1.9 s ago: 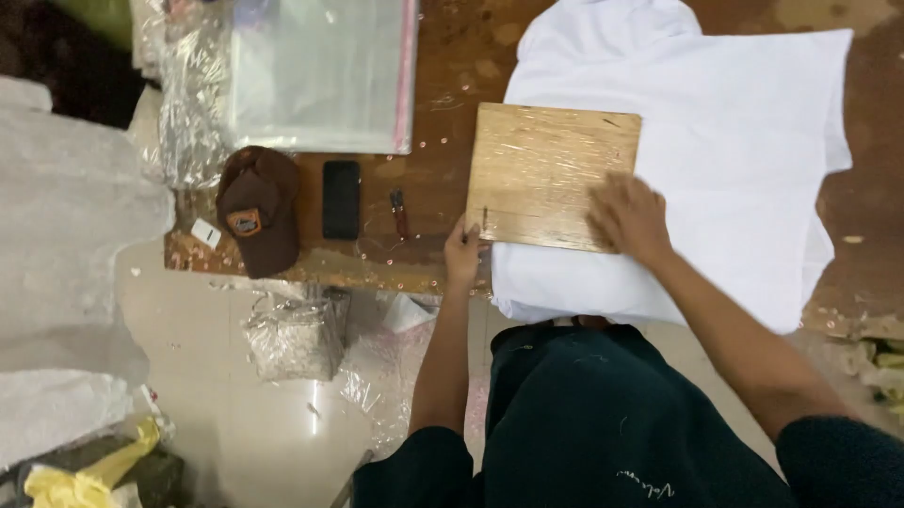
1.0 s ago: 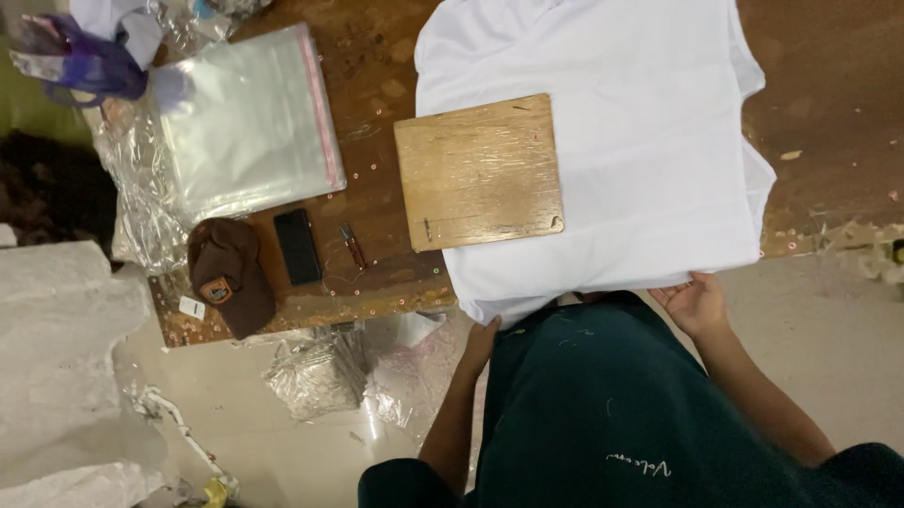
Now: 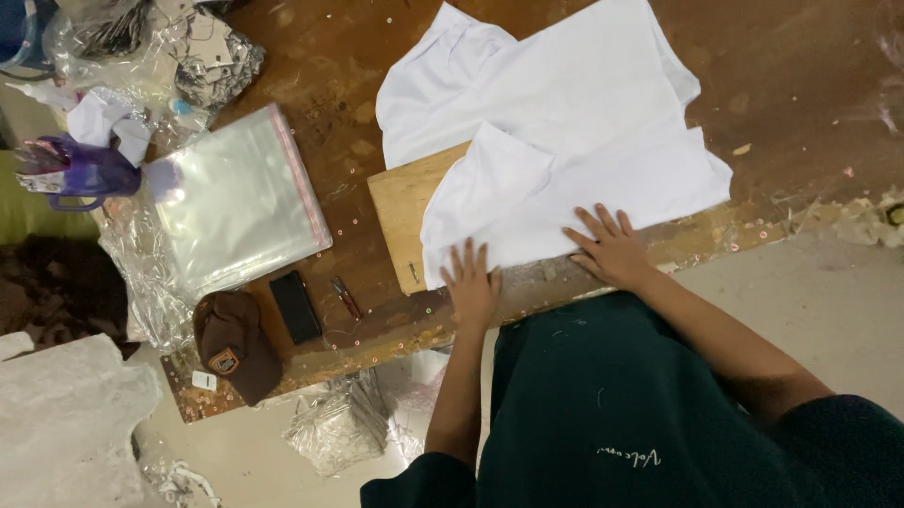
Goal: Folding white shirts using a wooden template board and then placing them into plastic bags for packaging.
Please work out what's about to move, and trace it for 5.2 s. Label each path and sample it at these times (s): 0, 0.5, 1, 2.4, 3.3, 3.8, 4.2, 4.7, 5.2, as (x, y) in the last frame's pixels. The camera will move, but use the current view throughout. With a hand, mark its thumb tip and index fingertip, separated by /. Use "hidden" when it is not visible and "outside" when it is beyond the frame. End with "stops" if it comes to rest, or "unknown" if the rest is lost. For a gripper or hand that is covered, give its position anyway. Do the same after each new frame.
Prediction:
wooden template board: (410, 212) (410, 212) (410, 212) (410, 212) (410, 212) (410, 212) (410, 212) (417, 198) (580, 251)
white collared shirt: (558, 152) (533, 132) (524, 117) (548, 174) (545, 175) (459, 199) (449, 221) (501, 225) (531, 177)
left hand: (501, 267)/(485, 246) (409, 170)/(398, 159) (405, 60)/(395, 65) (519, 168)/(508, 147) (693, 204)/(691, 166) (496, 253)/(511, 240) (425, 280)/(436, 279) (439, 260)/(435, 263) (492, 272)/(495, 258)
right hand: (573, 259)/(565, 232) (669, 99)/(675, 88) (597, 13)/(599, 9) (555, 139)/(551, 114) (658, 81)/(666, 69) (445, 113)/(441, 116) (414, 192)/(388, 175) (517, 180)/(531, 171) (600, 135)/(588, 129)

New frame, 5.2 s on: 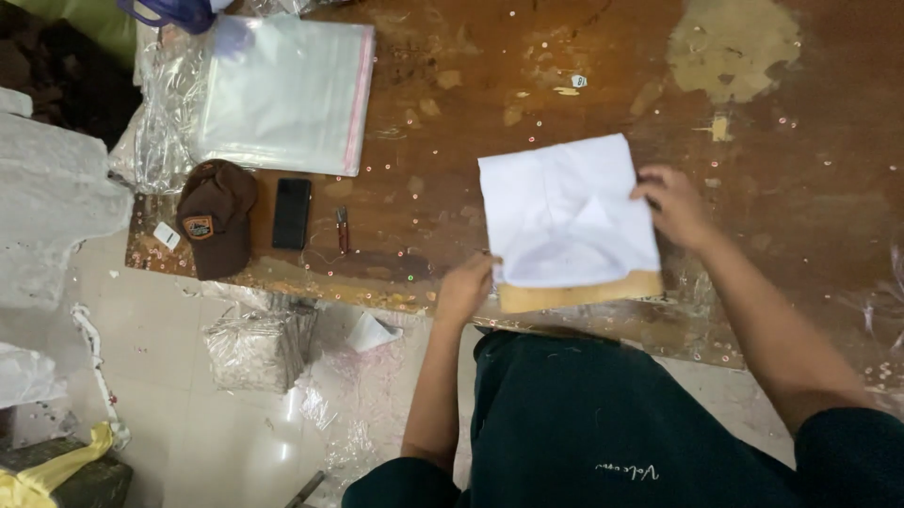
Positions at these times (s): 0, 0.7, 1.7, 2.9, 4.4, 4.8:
wooden template board: (579, 294) (575, 304) (583, 303) (774, 288) (760, 207) (760, 207)
white collared shirt: (568, 212) (564, 219) (571, 221) (581, 202) (569, 181) (565, 188)
left hand: (491, 275)/(499, 265) (510, 269)/(501, 263) (514, 272)/(501, 254) (604, 256)/(602, 219) (585, 249)/(587, 232) (367, 121)/(361, 114)
right hand: (642, 208)/(635, 198) (629, 255)/(639, 249) (626, 310)/(620, 314) (773, 368)/(785, 366) (557, 203)/(568, 205) (559, 195)/(571, 202)

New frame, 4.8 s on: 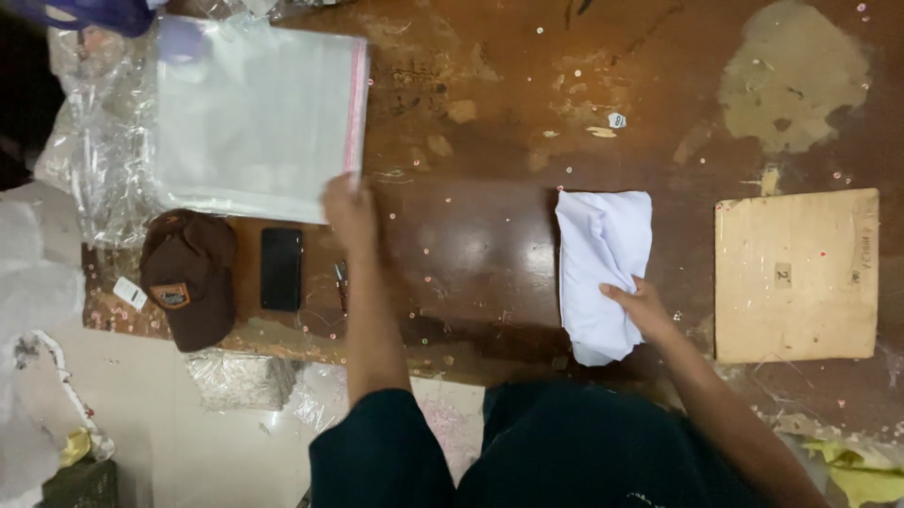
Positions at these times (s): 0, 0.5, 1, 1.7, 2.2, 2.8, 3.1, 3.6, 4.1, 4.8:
white collared shirt: (603, 272) (605, 272) (663, 328) (716, 377) (646, 390) (629, 276) (638, 279) (634, 295) (628, 273) (688, 302)
clear plastic bag: (261, 124) (262, 123) (506, 266) (540, 301) (595, 307) (702, 366) (674, 330) (648, 315) (643, 294) (706, 323)
left hand: (367, 184)/(360, 178) (331, 180)/(331, 182) (552, 332)/(548, 333) (616, 342)/(612, 308) (621, 340)/(642, 332) (744, 460)/(767, 445) (726, 448)/(737, 409) (601, 373)/(571, 348) (676, 351)/(647, 313) (582, 362)/(575, 326)
right hand: (598, 285)/(607, 285) (600, 283)/(609, 285) (661, 360)/(663, 350) (710, 411)/(713, 400) (682, 428)/(672, 410) (634, 318)/(642, 305) (641, 329)/(647, 308) (595, 384)/(587, 352) (645, 353)/(641, 330) (676, 411)/(671, 394)

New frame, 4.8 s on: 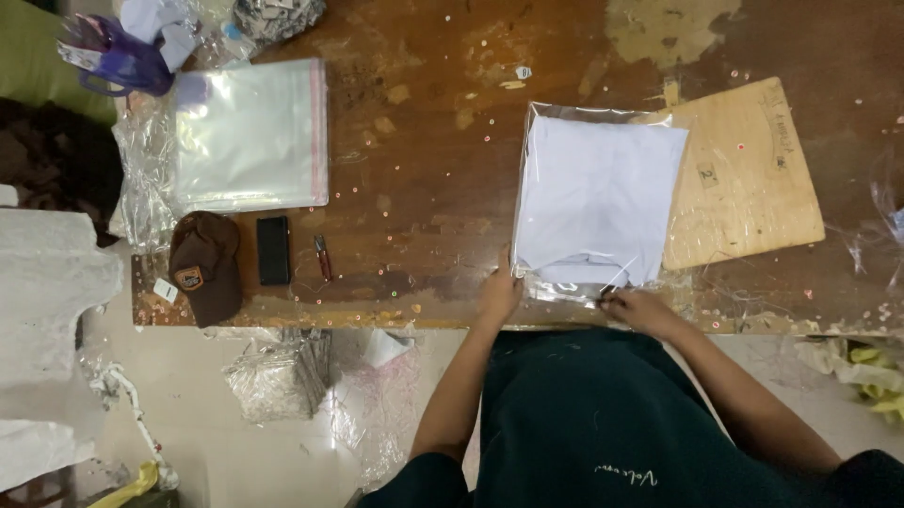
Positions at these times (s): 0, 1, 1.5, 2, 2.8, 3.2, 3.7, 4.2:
white collared shirt: (597, 200) (569, 165) (571, 160) (567, 157) (570, 155) (576, 159) (575, 169) (560, 170)
clear plastic bag: (597, 203) (569, 170) (571, 165) (566, 158) (569, 157) (576, 162) (574, 175) (561, 178)
left hand: (519, 278)/(508, 246) (532, 279)/(526, 245) (567, 251)/(570, 238) (587, 228)/(598, 221) (542, 147)/(530, 134) (544, 160)/(532, 140) (557, 281)/(528, 249) (521, 280)/(524, 274)
right hand: (601, 300)/(606, 294) (546, 285)/(542, 276) (572, 251)/(580, 233) (557, 139)/(566, 128) (568, 140)/(568, 143) (605, 251)/(610, 247) (674, 273)/(666, 264) (567, 280)/(568, 276)

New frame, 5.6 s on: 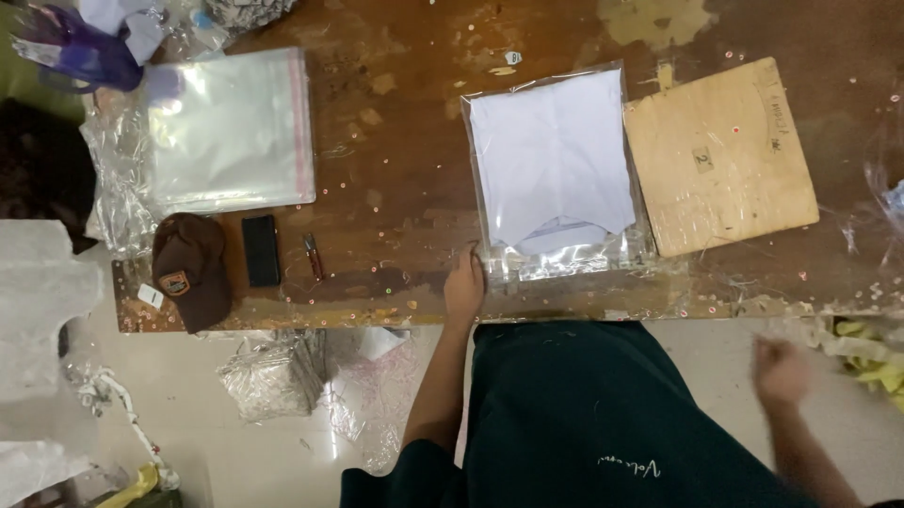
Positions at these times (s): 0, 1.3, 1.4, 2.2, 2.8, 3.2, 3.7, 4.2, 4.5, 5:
white collared shirt: (551, 165) (556, 179) (556, 182) (548, 179) (622, 10) hidden hidden hidden hidden hidden
clear plastic bag: (554, 172) (556, 179) (556, 182) (548, 179) (617, 11) hidden hidden hidden hidden hidden
left hand: (475, 261)/(478, 247) (490, 255)/(481, 249) (502, 257)/(494, 236) (524, 275)/(528, 258) (518, 331)/(527, 312) (493, 304)/(493, 274) (452, 344)/(440, 329) outside outside outside
right hand: (765, 343)/(767, 351) (635, 233)/(637, 237) (613, 240)/(607, 234) (605, 229)/(614, 209) outside/(695, 7) (553, 202)/(552, 183) (458, 331)/(432, 321) (529, 495)/outside outside outside

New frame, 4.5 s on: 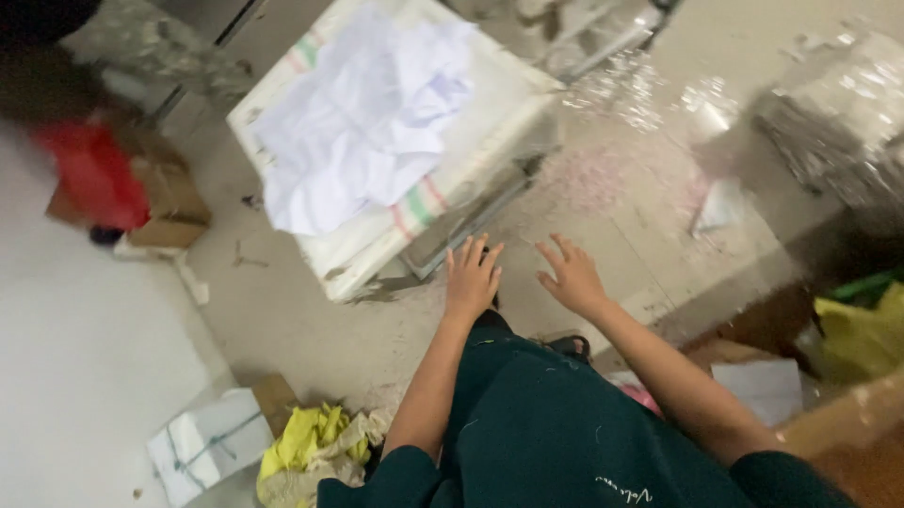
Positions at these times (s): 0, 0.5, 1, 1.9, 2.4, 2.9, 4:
white collared shirt: hidden (362, 110) (362, 110) (362, 110) (359, 98) (354, 96) (773, 318)
left hand: (499, 268)/(504, 245) (507, 264)/(511, 248) (490, 320)/(487, 319) (357, 208)/(356, 200) (337, 184)/(335, 175) (298, 163)/(299, 161) (816, 134)/(801, 129)
right hand: (541, 271)/(538, 242) (519, 266)/(516, 239) (594, 369)/(595, 355) (454, 143)/(453, 124) (440, 103)/(435, 77) (443, 75)/(438, 66) (823, 468)/(826, 470)

